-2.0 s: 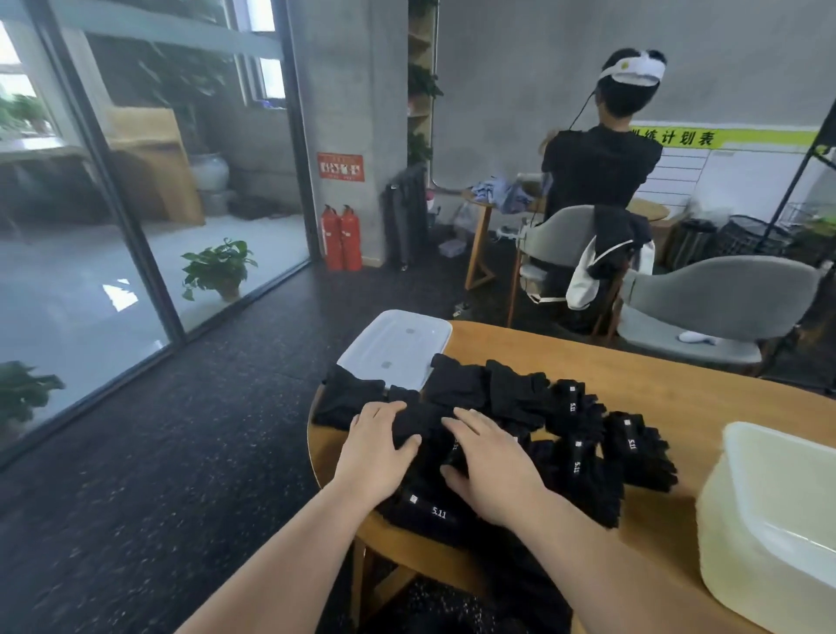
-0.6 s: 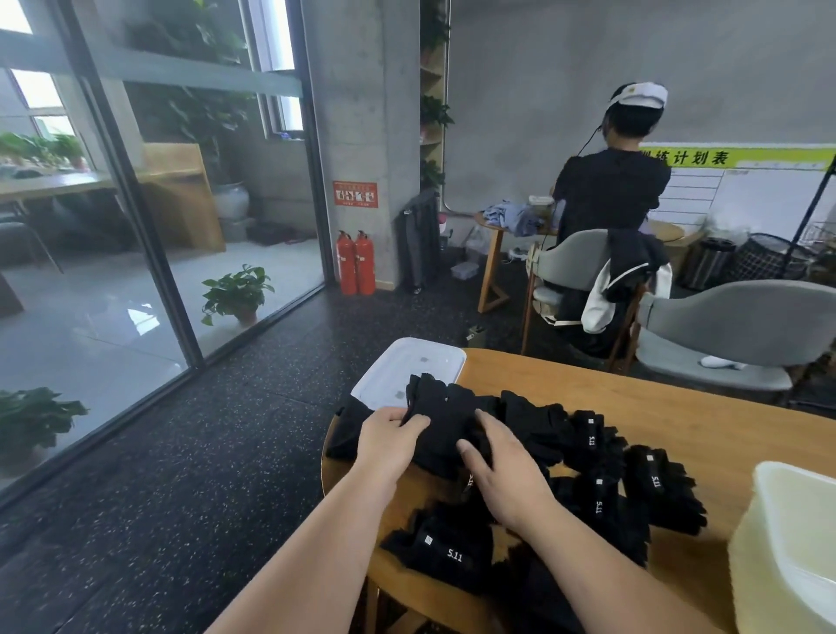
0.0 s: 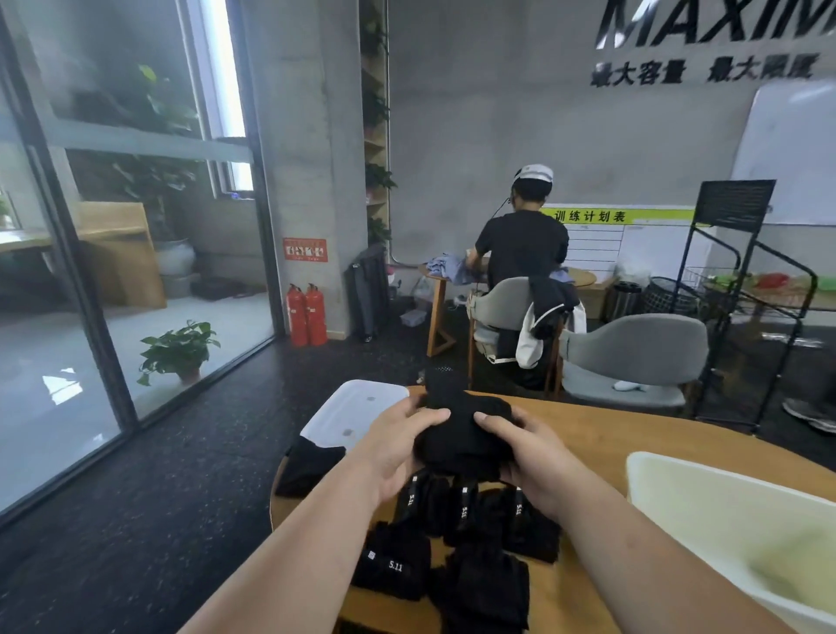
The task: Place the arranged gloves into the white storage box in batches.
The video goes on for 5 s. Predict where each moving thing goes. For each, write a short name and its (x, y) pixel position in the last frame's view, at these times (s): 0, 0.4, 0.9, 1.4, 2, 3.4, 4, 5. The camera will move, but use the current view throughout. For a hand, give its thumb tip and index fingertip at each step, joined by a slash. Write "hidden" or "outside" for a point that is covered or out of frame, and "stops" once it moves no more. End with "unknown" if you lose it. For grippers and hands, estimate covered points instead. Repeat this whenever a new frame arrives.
plain black folded gloves: (462, 431) (606, 448) (763, 517) (684, 547) stops
plain black folded gloves: (308, 467) (308, 467) (308, 467) (308, 467) (308, 467) (320, 466) (324, 473) (391, 436)
left hand: (446, 417)/(454, 403) (579, 431)/(576, 415) (655, 480)/(634, 457) (652, 501)/(632, 470) (650, 491)/(628, 467) (311, 478)/(291, 464) (306, 468)/(285, 482) (370, 439)/(363, 429)
right hand: (476, 417)/(473, 411) (622, 433)/(619, 419) (765, 500)/(767, 490) (706, 565)/(716, 568) (689, 519)/(699, 508) (378, 480)/(385, 466) (365, 481)/(367, 466) (399, 426)/(427, 418)

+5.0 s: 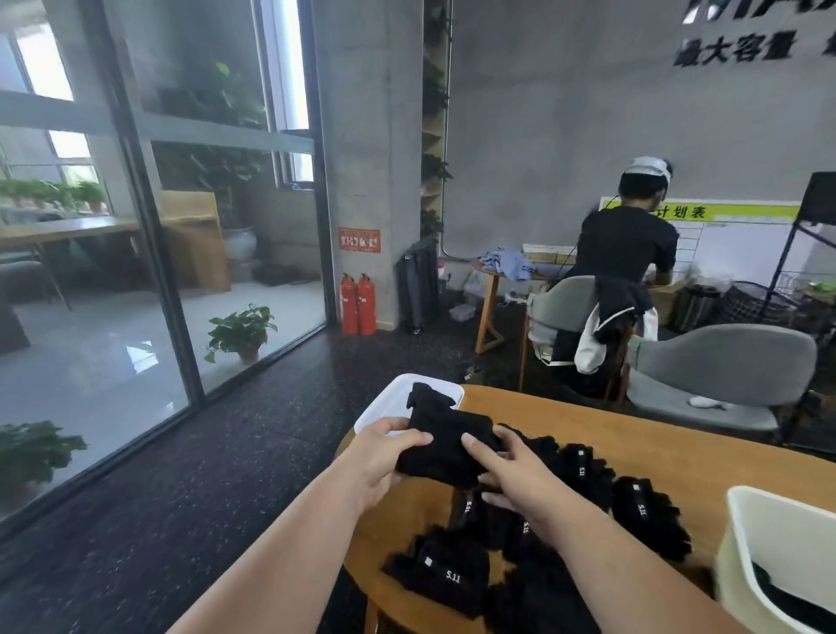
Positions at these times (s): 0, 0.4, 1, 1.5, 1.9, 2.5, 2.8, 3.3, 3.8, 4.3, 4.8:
plain black folded gloves: (448, 439) (543, 434) (784, 508) outside outside outside outside stops
left hand: (430, 441)/(421, 430) (532, 440)/(525, 431) (794, 493)/(773, 494) (786, 537)/(763, 510) (807, 564)/(763, 515) (797, 549)/(761, 517) (734, 513)/(707, 493) (568, 484)/(553, 470) (477, 468)/(463, 459) (451, 448)/(434, 439) (459, 434)/(443, 434)
right hand: (464, 433)/(489, 424) (572, 432)/(566, 426) outside outside outside outside outside (697, 467)/(689, 464) (564, 462)/(563, 455) (487, 458)/(486, 431) (476, 457)/(478, 442)

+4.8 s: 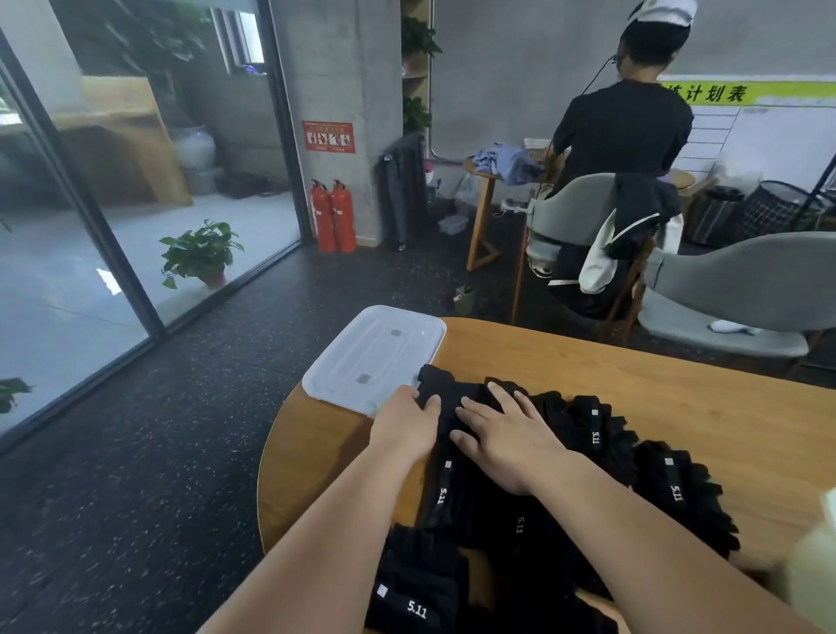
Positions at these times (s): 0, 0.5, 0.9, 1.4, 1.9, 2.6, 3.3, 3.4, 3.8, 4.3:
plain black folded gloves: (447, 397) (453, 388) (452, 374) (530, 383) outside outside outside outside outside outside
left hand: (433, 393)/(414, 389) (447, 393)/(436, 398) (446, 369)/(430, 365) (518, 369)/(515, 360) outside/(758, 414) outside outside/(809, 546) outside/(808, 548) outside/(814, 554) (731, 502)/(684, 479)
right hand: (454, 429)/(459, 402) (477, 421)/(465, 402) (500, 398)/(506, 363) (582, 381)/(577, 362) outside outside outside outside outside outside

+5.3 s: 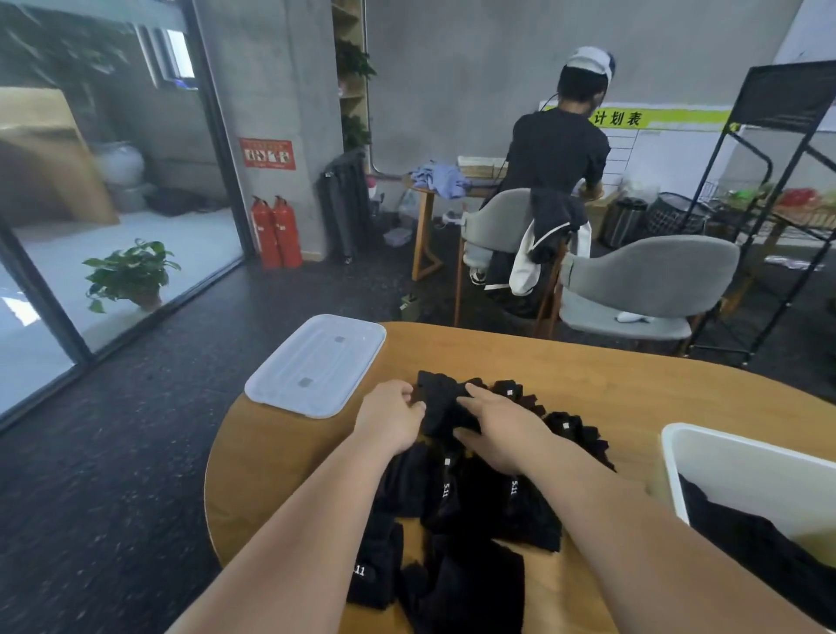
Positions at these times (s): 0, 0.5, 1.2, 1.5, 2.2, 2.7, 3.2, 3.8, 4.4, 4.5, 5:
plain black folded gloves: (441, 404) (451, 396) (457, 391) (466, 364) (675, 425) outside outside (830, 571) (833, 572) outside outside
left hand: (420, 399)/(408, 383) (439, 391)/(423, 403) (457, 383)/(438, 390) (466, 331)/(440, 336) (659, 387)/(624, 370) outside/(811, 458) (755, 501)/(734, 463) (747, 508)/(729, 473) (742, 502)/(727, 475) (745, 492)/(734, 467) (645, 505)/(634, 470)
right hand: (455, 428)/(458, 392) (462, 423)/(461, 397) (484, 420)/(473, 387) (508, 360)/(519, 340) (715, 390)/(674, 385) outside outside outside/(829, 533) outside/(819, 543) outside/(832, 545) outside

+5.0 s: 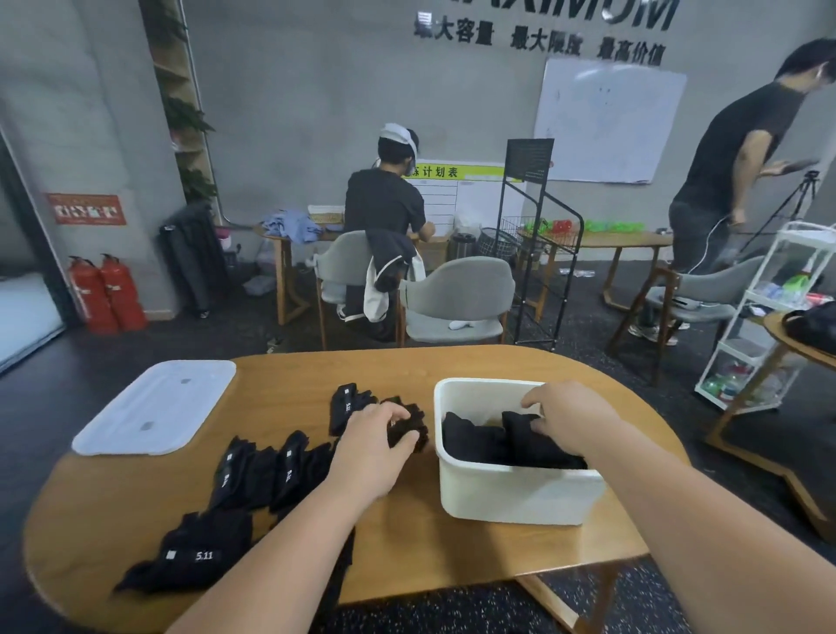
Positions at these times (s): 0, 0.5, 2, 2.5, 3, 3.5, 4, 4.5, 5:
black 5.11 fingerless gloves: (310, 524) (310, 524) (346, 535) (348, 537) (341, 510) (369, 455) (471, 400) (475, 404) (467, 418)
left hand: (413, 427)/(409, 408) (338, 495)/(339, 471) (326, 545)/(301, 517) (334, 530)/(290, 500) (335, 509)/(303, 460) (357, 455)/(343, 401) (444, 408)/(417, 369) (443, 425)/(420, 390) (441, 428)/(417, 396)
right hand: (534, 419)/(524, 401) (385, 444)/(374, 416) (358, 548)/(364, 509) (361, 546)/(368, 517) (346, 536)/(379, 473) (367, 470)/(386, 434) (477, 401)/(481, 366) (490, 399)/(478, 373) (484, 406)/(466, 405)

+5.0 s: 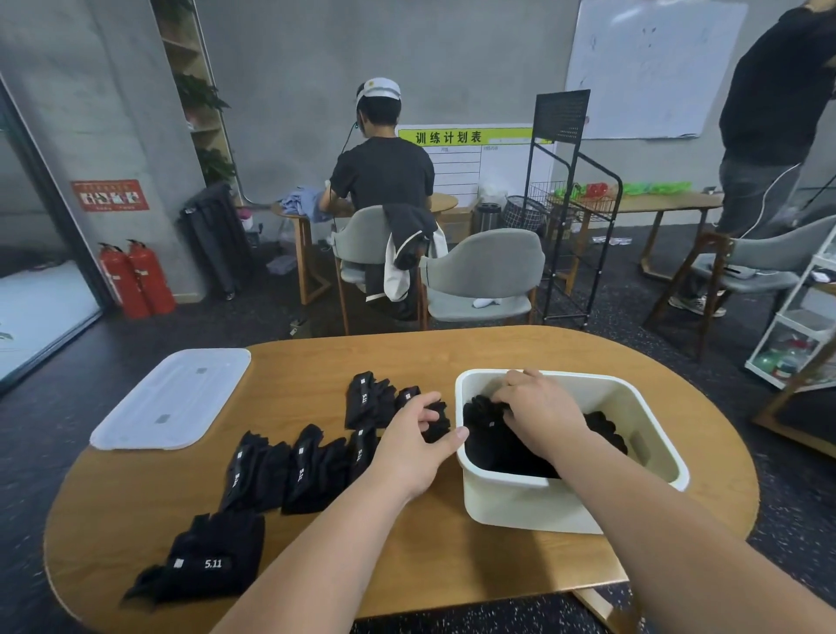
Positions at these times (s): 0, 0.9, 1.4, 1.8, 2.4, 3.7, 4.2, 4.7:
black 5.11 fingerless gloves: (490, 416) (513, 401) stops
black 5.11 fingerless gloves: (204, 557) (204, 557) (208, 563) (276, 576) (389, 562) (410, 477) (575, 380) (585, 409)
left hand: (461, 429)/(434, 392) (379, 468)/(371, 434) (231, 548)/(232, 526) (296, 572)/(297, 539) (372, 572)/(339, 522) (388, 484)/(364, 418) (498, 420)/(484, 371) (497, 428)/(504, 380)
right hand: (509, 401)/(489, 399) (420, 406)/(415, 374) (305, 531)/(294, 497) (316, 583)/(310, 546) (395, 578)/(409, 520) (401, 494)/(414, 464) (584, 392)/(584, 361) (587, 401)/(564, 383)

